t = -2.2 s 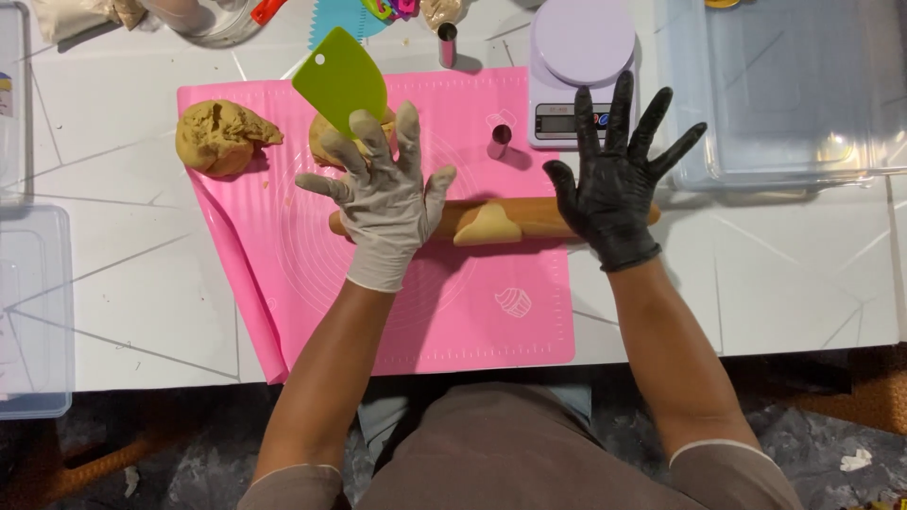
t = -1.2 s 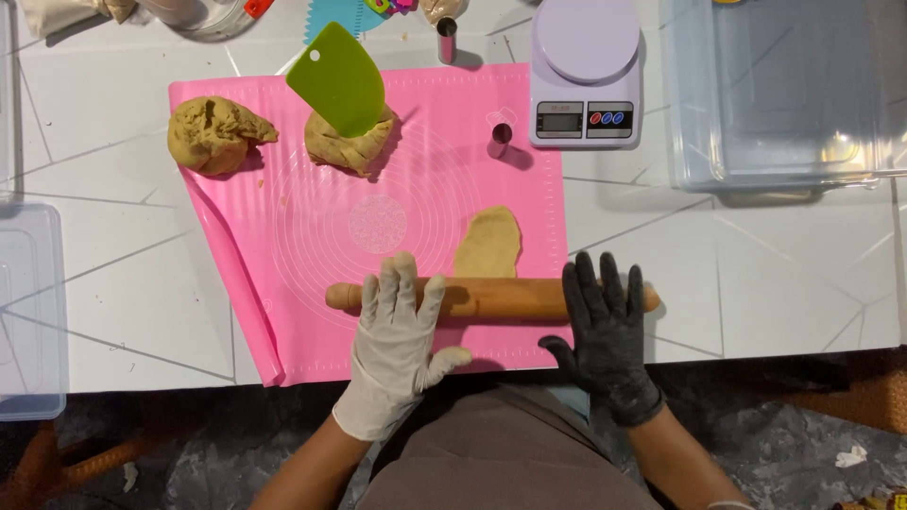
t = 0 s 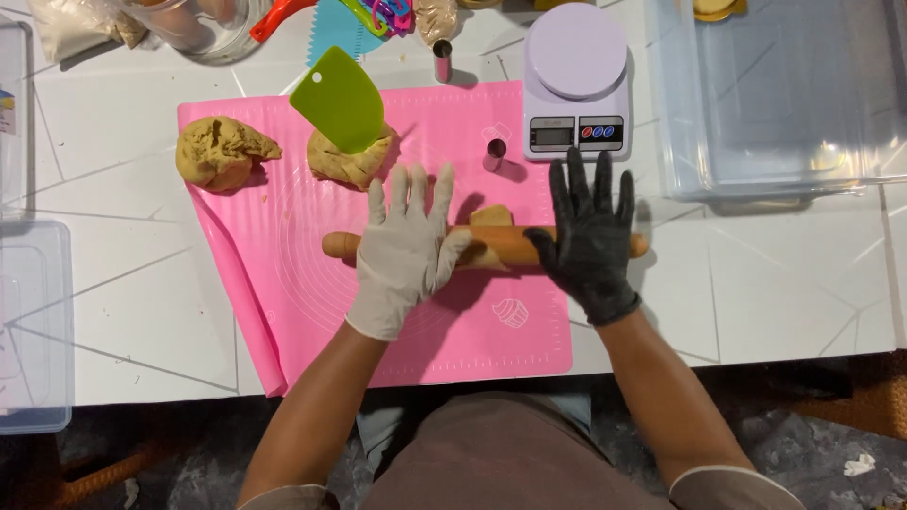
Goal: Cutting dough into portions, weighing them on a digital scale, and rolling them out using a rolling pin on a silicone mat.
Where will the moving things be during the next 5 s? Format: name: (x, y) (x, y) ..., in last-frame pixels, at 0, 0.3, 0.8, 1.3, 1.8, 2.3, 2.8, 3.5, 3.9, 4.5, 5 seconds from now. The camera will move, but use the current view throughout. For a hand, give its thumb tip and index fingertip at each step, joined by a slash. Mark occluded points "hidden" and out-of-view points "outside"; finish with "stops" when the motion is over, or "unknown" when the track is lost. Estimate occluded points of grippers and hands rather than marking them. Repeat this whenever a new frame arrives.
wooden rolling pin: (486, 245) (487, 297) (484, 289) (479, 202) (483, 262) (488, 334) (481, 249) (482, 238) (489, 309) (487, 298) (478, 210)
small flattened dough piece: (488, 238) (483, 247) (483, 247) (479, 205) (485, 253) (490, 333) (479, 257) (481, 247) (492, 311) (491, 295) (477, 214)
left hand: (469, 232)/(447, 169) (490, 370)/(454, 275) (473, 346)/(448, 267) (472, 160)/(428, 83) (489, 305)/(442, 211) (436, 359)/(437, 320) (419, 220)/(382, 154) (440, 227)/(423, 156) (460, 376)/(430, 275) (457, 335)/(426, 250) (426, 143)/(387, 88)
right hand: (525, 225)/(554, 163) (523, 339)/(542, 270) (531, 310)/(550, 249) (534, 119)/(565, 57) (520, 254)/(542, 189) (545, 379)/(549, 320) (541, 201)/(563, 133) (541, 190)/(568, 124) (551, 336)/(560, 268) (550, 303)/(558, 243) (539, 131)/(574, 59)

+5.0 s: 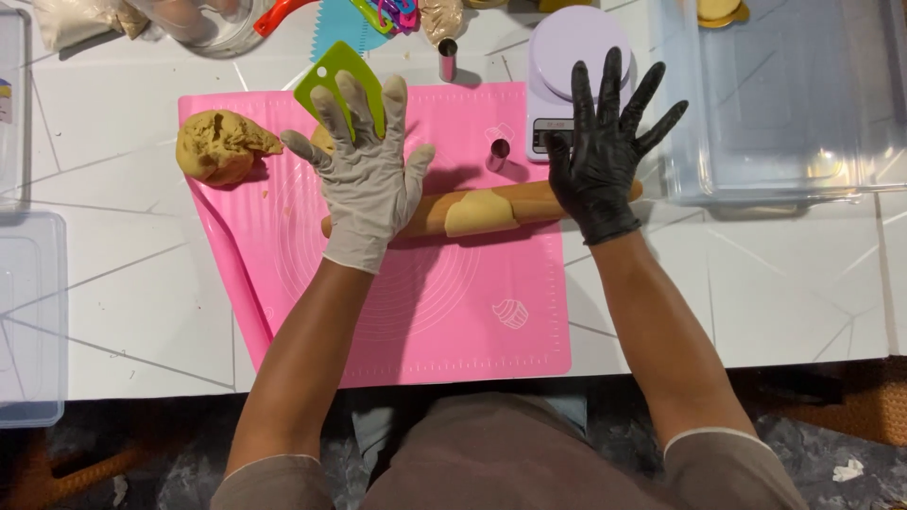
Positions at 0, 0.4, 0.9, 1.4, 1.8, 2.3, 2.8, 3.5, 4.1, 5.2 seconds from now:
wooden rolling pin: (482, 208) (479, 192) (487, 260) (491, 334) (490, 290) (483, 202) (486, 215) (492, 325) (489, 261) (495, 324)
small flattened dough piece: (480, 213) (480, 194) (495, 252) (492, 334) (496, 288) (480, 206) (481, 222) (492, 327) (498, 250) (497, 326)
left hand: (431, 140)/(393, 84) (439, 103)/(416, 58) (458, 268)/(434, 197) (472, 425)/(446, 319) (470, 328)/(442, 242) (458, 139)/(403, 67) (456, 185)/(419, 109) (479, 423)/(444, 316) (475, 288)/(445, 200) (491, 417)/(454, 311)
right hand: (545, 131)/(580, 60) (546, 97)/(574, 37) (536, 256)/(553, 196) (549, 395)/(559, 325) (547, 292)/(555, 231) (545, 115)/(577, 55) (546, 144)/(570, 94) (556, 382)/(562, 311) (543, 244)/(562, 180) (551, 380)/(565, 309)

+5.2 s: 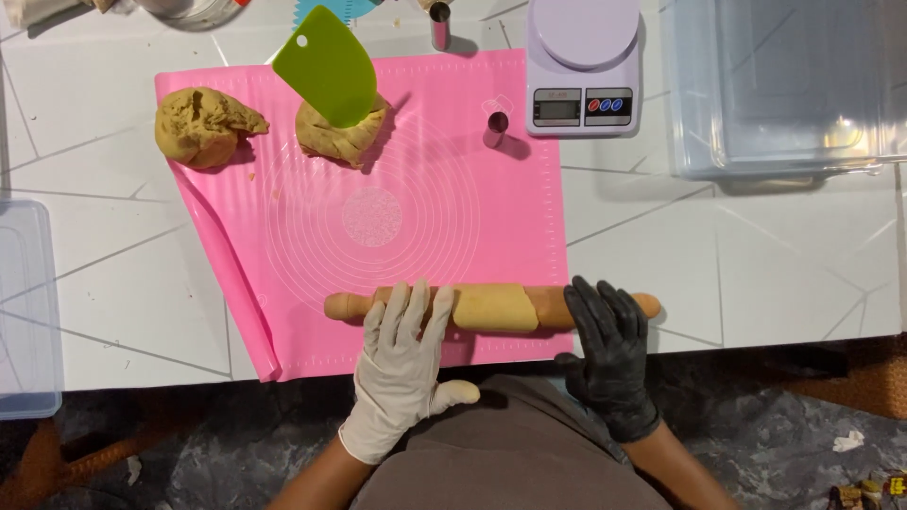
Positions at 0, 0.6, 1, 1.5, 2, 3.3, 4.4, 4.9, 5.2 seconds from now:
wooden rolling pin: (493, 306) (485, 240) (482, 190) (491, 280) (490, 286) (478, 313) (464, 165) (470, 218) (476, 270)
small flattened dough piece: (495, 307) (492, 228) (478, 199) (494, 282) (493, 286) (478, 314) (463, 170) (479, 207) (483, 270)
left hand: (489, 400)/(450, 293) (471, 253)/(432, 157) (449, 140)/(407, 70) (485, 355)/(449, 248) (478, 359)/(446, 255) (471, 416)/(436, 310) (434, 99)/(401, 16) (457, 227)/(412, 145) (472, 356)/(433, 254)
right hand: (551, 362)/(566, 289) (541, 215)/(557, 147) (543, 105)/(572, 40) (547, 306)/(561, 236) (551, 317)/(563, 248) (540, 383)/(546, 310) (510, 71)/outside (513, 195)/(538, 132) (529, 305)/(536, 234)

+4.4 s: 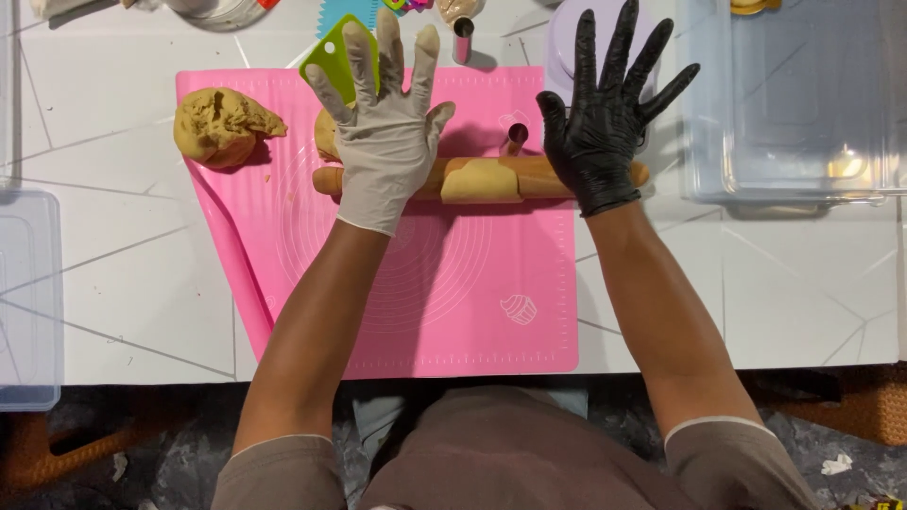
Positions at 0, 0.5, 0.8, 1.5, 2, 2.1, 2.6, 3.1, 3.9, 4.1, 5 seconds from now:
wooden rolling pin: (482, 177) (484, 229) (488, 281) (485, 314) (480, 235) (480, 223) (485, 221) stops
small flattened dough piece: (480, 181) (494, 219) (495, 282) (488, 316) (491, 225) (489, 211) (490, 209) (490, 201) stops
left hand: (456, 111)/(429, 29) (472, 237)/(432, 155) (481, 367)/(448, 263) (475, 413)/(435, 323) (461, 244)/(425, 158) (453, 214)/(428, 146) (451, 195)/(419, 211) (450, 185)/(421, 209) stops
right hand: (533, 88)/(587, 9) (528, 209)/(556, 148) (540, 318)/(549, 248) (563, 375)/(553, 313) (555, 200)/(551, 151) (556, 180)/(553, 134) (501, 231)/(504, 187) (497, 247)/(487, 232) (487, 248)/(461, 241) (494, 251)/(464, 238) (480, 263)/(461, 237)

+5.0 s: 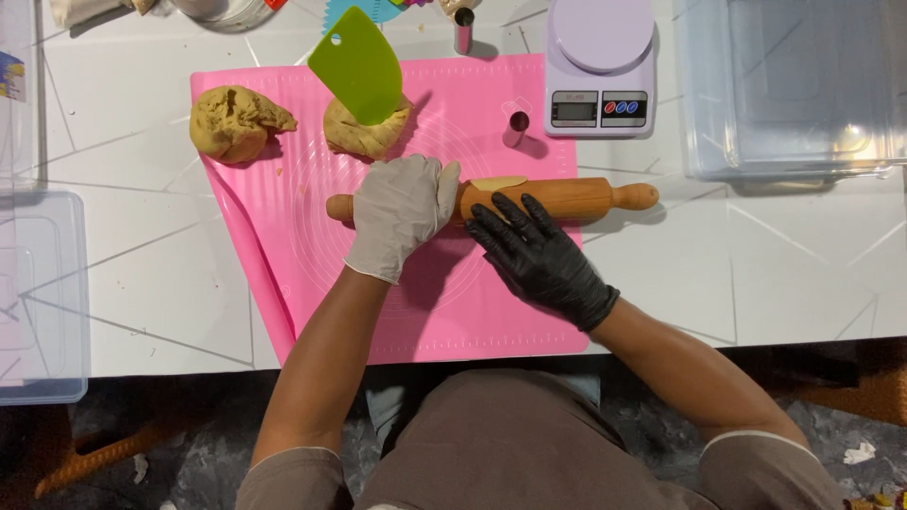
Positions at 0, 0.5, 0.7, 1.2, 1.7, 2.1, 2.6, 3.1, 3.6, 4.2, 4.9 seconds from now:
wooden rolling pin: (493, 201) (493, 200) (493, 201) (492, 201) (492, 201) (492, 201) (492, 200) (493, 200) (493, 201) (493, 201) (496, 255)
small flattened dough piece: (497, 186) (497, 186) (496, 187) (496, 187) (497, 187) (497, 188) (496, 186) (497, 186) (499, 188) (498, 187) (499, 254)
left hand: (458, 174)/(428, 194) (458, 171)/(427, 192) (460, 174)/(429, 194) (461, 173)/(430, 194) (463, 172)/(431, 195) (462, 173)/(430, 194) (461, 171)/(430, 192) (461, 169)/(428, 193) (459, 170)/(428, 190) (463, 171)/(432, 193) (468, 271)/(453, 216)
right hand: (489, 247)/(469, 221) (495, 251)/(480, 221) (500, 267)/(488, 240) (504, 265)/(488, 238) (497, 256)/(479, 226) (503, 259)/(483, 227) (503, 257)/(482, 224) (498, 257)/(471, 229) (506, 267)/(484, 242) (473, 291)/(462, 256) (551, 286)/(550, 249)

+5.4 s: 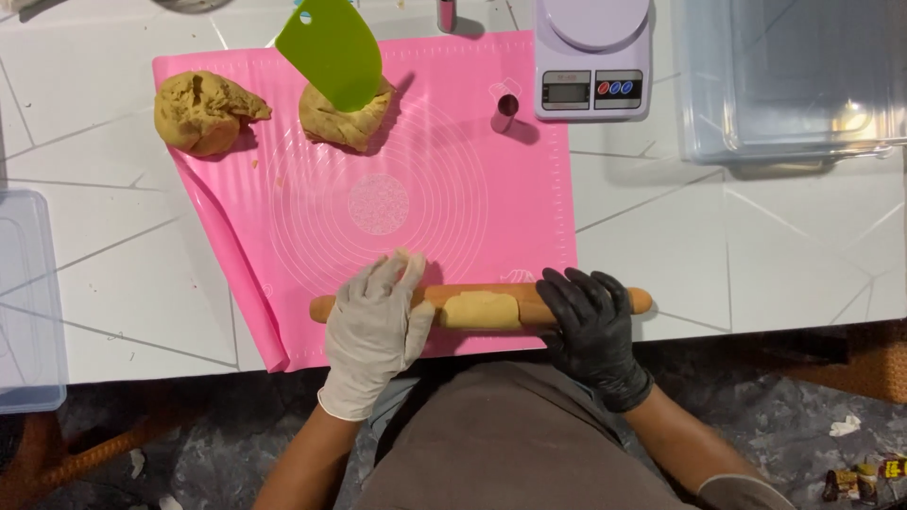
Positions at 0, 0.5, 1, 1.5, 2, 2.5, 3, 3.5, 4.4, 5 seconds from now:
wooden rolling pin: (480, 305) (475, 253) (480, 273) (487, 313) (490, 237) (482, 218) (482, 212) (482, 210) (479, 193) (482, 189)
small flattened dough piece: (480, 309) (478, 253) (477, 274) (485, 329) (484, 253) (468, 233) (461, 236) (478, 250) stops
left hand: (431, 306)/(424, 255) (426, 208)/(401, 147) (460, 302)/(408, 212) (462, 373)/(432, 296) (399, 273)/(428, 212) (418, 236)/(413, 191) (419, 248)/(425, 190) (423, 252)/(432, 169) (442, 233)/(446, 162) (411, 244)/(416, 144)
right hand: (538, 333)/(534, 281) (512, 223)/(532, 152) (523, 276)/(535, 215) (525, 354)/(545, 291) (560, 243)/(544, 213) (463, 266)/(465, 199) (454, 254)/(458, 213) (479, 278)/(469, 272) (464, 290)/(467, 245) (477, 291)/(477, 254)

